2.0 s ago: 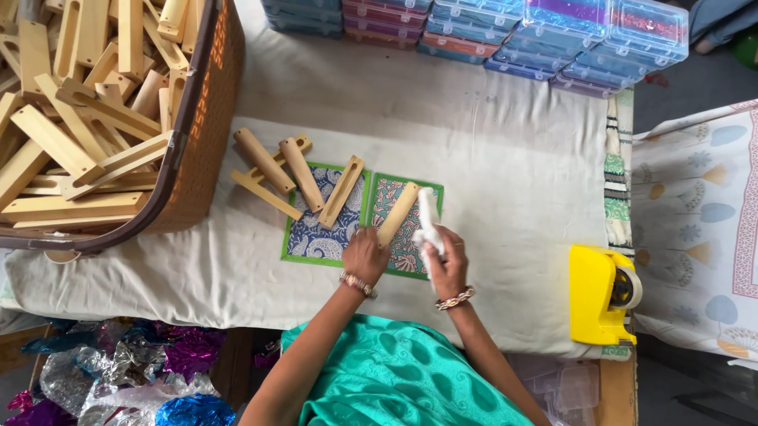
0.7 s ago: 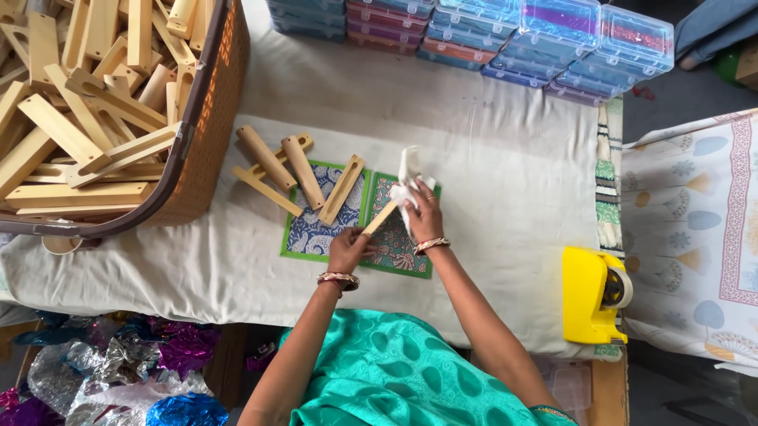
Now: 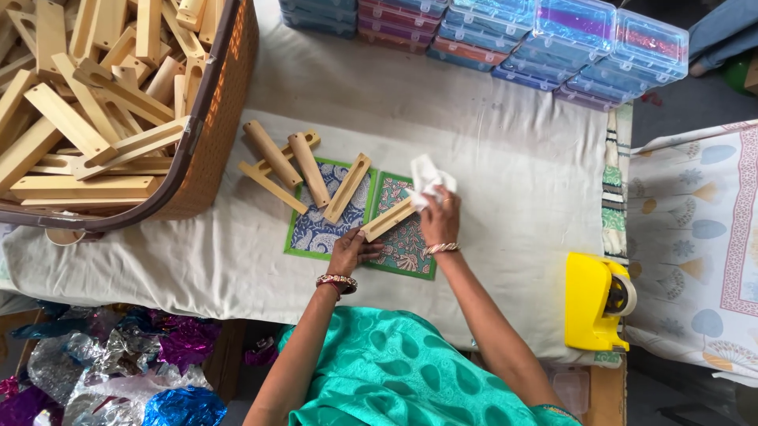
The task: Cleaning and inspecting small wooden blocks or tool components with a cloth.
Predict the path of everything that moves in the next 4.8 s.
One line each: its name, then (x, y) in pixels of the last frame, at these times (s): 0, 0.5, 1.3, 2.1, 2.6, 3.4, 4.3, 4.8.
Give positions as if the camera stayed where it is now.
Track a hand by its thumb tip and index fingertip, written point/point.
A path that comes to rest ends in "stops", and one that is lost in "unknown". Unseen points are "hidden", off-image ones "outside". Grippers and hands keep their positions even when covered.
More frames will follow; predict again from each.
white cloth: (428, 180) (402, 196) (407, 185) (419, 195) (405, 216) (363, 217) (376, 222) (387, 191)
slotted wooden block: (390, 219) (389, 221) (388, 220) (388, 222) (383, 222) (382, 200) (381, 205) (380, 228)
left hand: (361, 231)/(370, 228) (363, 229)/(372, 230) (359, 228)/(370, 231) (366, 230)/(371, 227) (357, 228)/(371, 236) (344, 228)/(369, 231) (360, 232)/(375, 240) (371, 240)/(380, 242)
right hand: (430, 206)/(428, 191) (410, 220)/(400, 215) (407, 217)/(398, 196) (418, 216)/(408, 205) (406, 243)/(401, 228) (382, 251)/(359, 233) (386, 257)/(376, 230) (389, 209)/(383, 190)

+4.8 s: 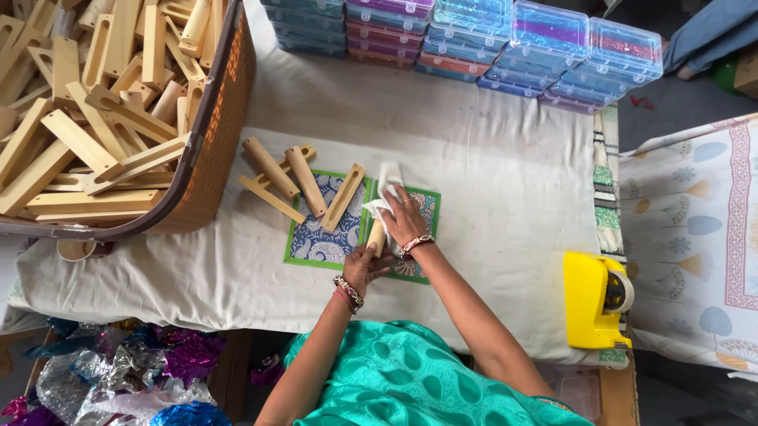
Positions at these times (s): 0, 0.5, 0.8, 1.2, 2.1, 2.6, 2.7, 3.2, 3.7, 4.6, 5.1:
white cloth: (385, 195) (402, 208) (377, 241) (410, 215) (412, 203) (385, 198) (386, 199) (391, 199) (369, 233) (369, 238) (380, 185)
slotted wooden block: (379, 231) (391, 241) (388, 221) (395, 239) (402, 234) (372, 232) (373, 231) (373, 228) (378, 213) (375, 210) (373, 227)
left hand: (372, 243)/(381, 245) (388, 241)/(397, 246) (354, 223)/(382, 220) (386, 229)/(398, 240) (397, 234)/(405, 242) (359, 220)/(374, 240) (360, 220)/(376, 241) (354, 217)/(367, 236) (349, 217)/(366, 237) (346, 211)/(366, 230) (357, 216)/(369, 243)
right hand: (387, 212)/(381, 194) (406, 192)/(409, 191) (383, 253)/(379, 240) (414, 203)/(418, 194) (415, 193)/(424, 193) (389, 226)/(380, 206) (388, 226)/(380, 205) (394, 227)/(380, 211) (382, 261)/(368, 239) (386, 261)/(371, 247) (388, 217)/(372, 190)

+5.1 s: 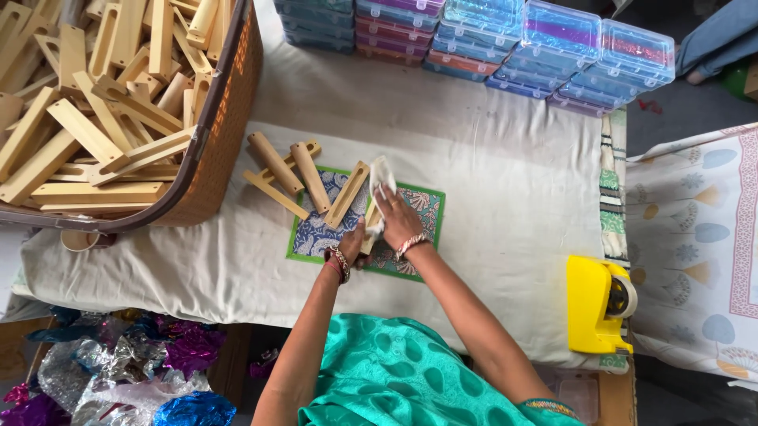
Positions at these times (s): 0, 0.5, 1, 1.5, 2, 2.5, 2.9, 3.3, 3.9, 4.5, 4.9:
white cloth: (381, 183) (395, 194) (389, 250) (394, 233) (425, 230) (498, 234) (425, 241) (406, 205) (409, 204) (377, 249) (405, 200)
slotted wooden block: (373, 226) (387, 236) (382, 218) (391, 211) (403, 239) (484, 214) stops
slotted wooden block: (347, 195) (347, 195) (347, 195) (347, 195) (347, 195) (346, 190) (400, 216) (393, 216) (394, 216) (401, 211) (394, 216)
left hand: (358, 215)/(369, 242) (380, 228)/(386, 227) (376, 221)/(385, 222) (380, 227)/(388, 221) (376, 218)/(389, 230) (342, 219)/(328, 209) (389, 239)/(379, 221) (384, 245)/(377, 220) stops
right hand: (390, 216)/(374, 188) (407, 209)/(402, 186) (406, 284)/(387, 267) (413, 260)/(398, 237) (431, 234)/(424, 216) (504, 236)/(520, 214) (431, 251)/(438, 230) (418, 216)/(403, 203) (418, 217)/(406, 202) (394, 269)/(375, 248) (415, 217)/(403, 204)

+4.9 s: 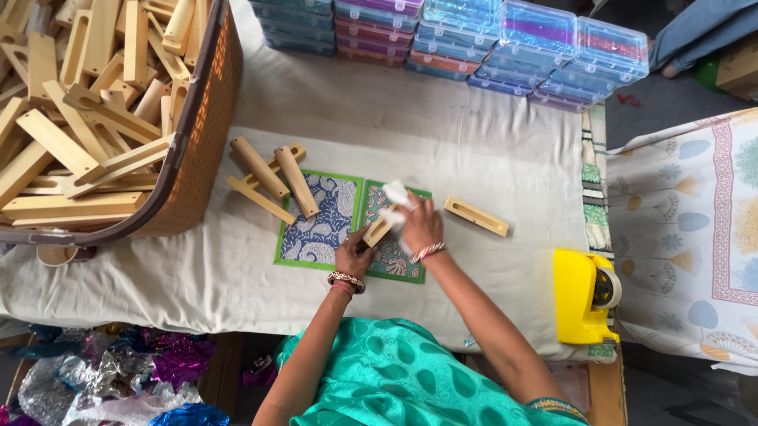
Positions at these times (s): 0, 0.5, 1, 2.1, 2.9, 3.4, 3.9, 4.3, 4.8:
white cloth: (397, 205) (398, 207) (368, 231) (392, 198) (411, 204) (407, 247) (367, 259) (362, 233) (403, 219)
slotted wooden block: (386, 221) (385, 223) (393, 214) (381, 225) (397, 242) (380, 223) (380, 228) (378, 216) (382, 232)
left hand: (375, 249)/(367, 226) (377, 251)/(370, 225) (370, 251)/(368, 233) (362, 236)/(373, 239) (390, 236)/(394, 252) (377, 221)/(374, 238) (368, 238)/(378, 239) (349, 240)/(365, 237) (376, 251)/(362, 231)
right hand: (407, 222)/(395, 209) (405, 224)/(403, 208) (385, 256)/(370, 235) (403, 222)/(394, 193) (417, 190)/(420, 192) (409, 262)/(411, 249) (370, 257)/(377, 251) (366, 235)/(366, 223) (413, 212)/(409, 194)

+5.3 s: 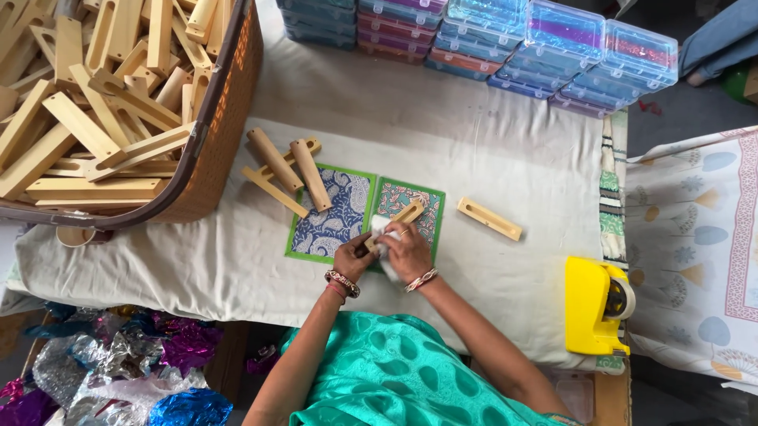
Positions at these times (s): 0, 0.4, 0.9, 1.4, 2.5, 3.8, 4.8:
white cloth: (383, 240) (416, 200) (365, 236) (388, 222) (376, 268) (417, 243) (400, 273)
slotted wooden block: (397, 224) (391, 227) (400, 218) (393, 224) (399, 216) (395, 244) (397, 224)
left hand: (376, 252)/(370, 233) (376, 254)/(372, 230) (372, 255)/(370, 242) (371, 252)/(367, 232) (366, 256)/(368, 233) (375, 240)/(389, 240) (373, 232)/(386, 242)
right hand: (392, 247)/(381, 243) (409, 218)/(409, 211) (378, 261)/(366, 247) (393, 240)/(388, 218) (381, 260)/(376, 241) (429, 221)/(432, 224) (397, 253)/(390, 235)

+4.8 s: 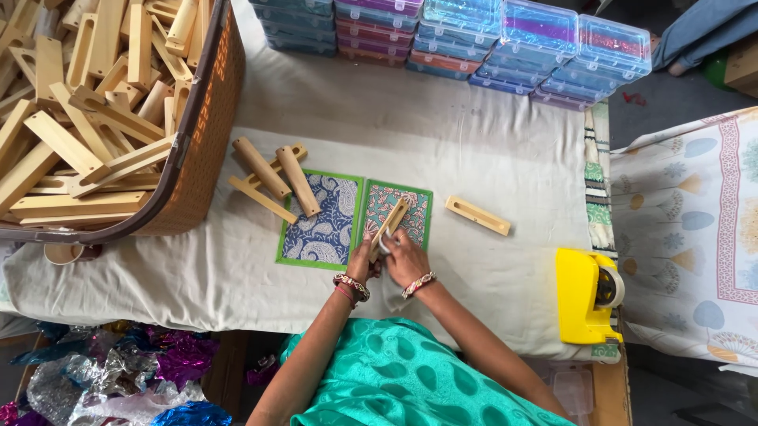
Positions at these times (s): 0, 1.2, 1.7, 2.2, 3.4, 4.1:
white cloth: (394, 275) (391, 239) (377, 226) (371, 212) (451, 293) (450, 292)
slotted wooden block: (390, 226) (377, 237) (366, 238) (363, 238) (484, 220) (483, 221)
left hand: (367, 235)/(380, 244) (366, 246)/(371, 254) (357, 232)/(370, 242) (348, 228)/(367, 251) (466, 245)/(479, 225) (317, 215)/(305, 206)
right hand: (391, 255)/(383, 237) (397, 212)/(394, 200) (385, 235)/(378, 209) (379, 226)/(362, 207) (458, 285)/(466, 265) (457, 282)/(465, 265)

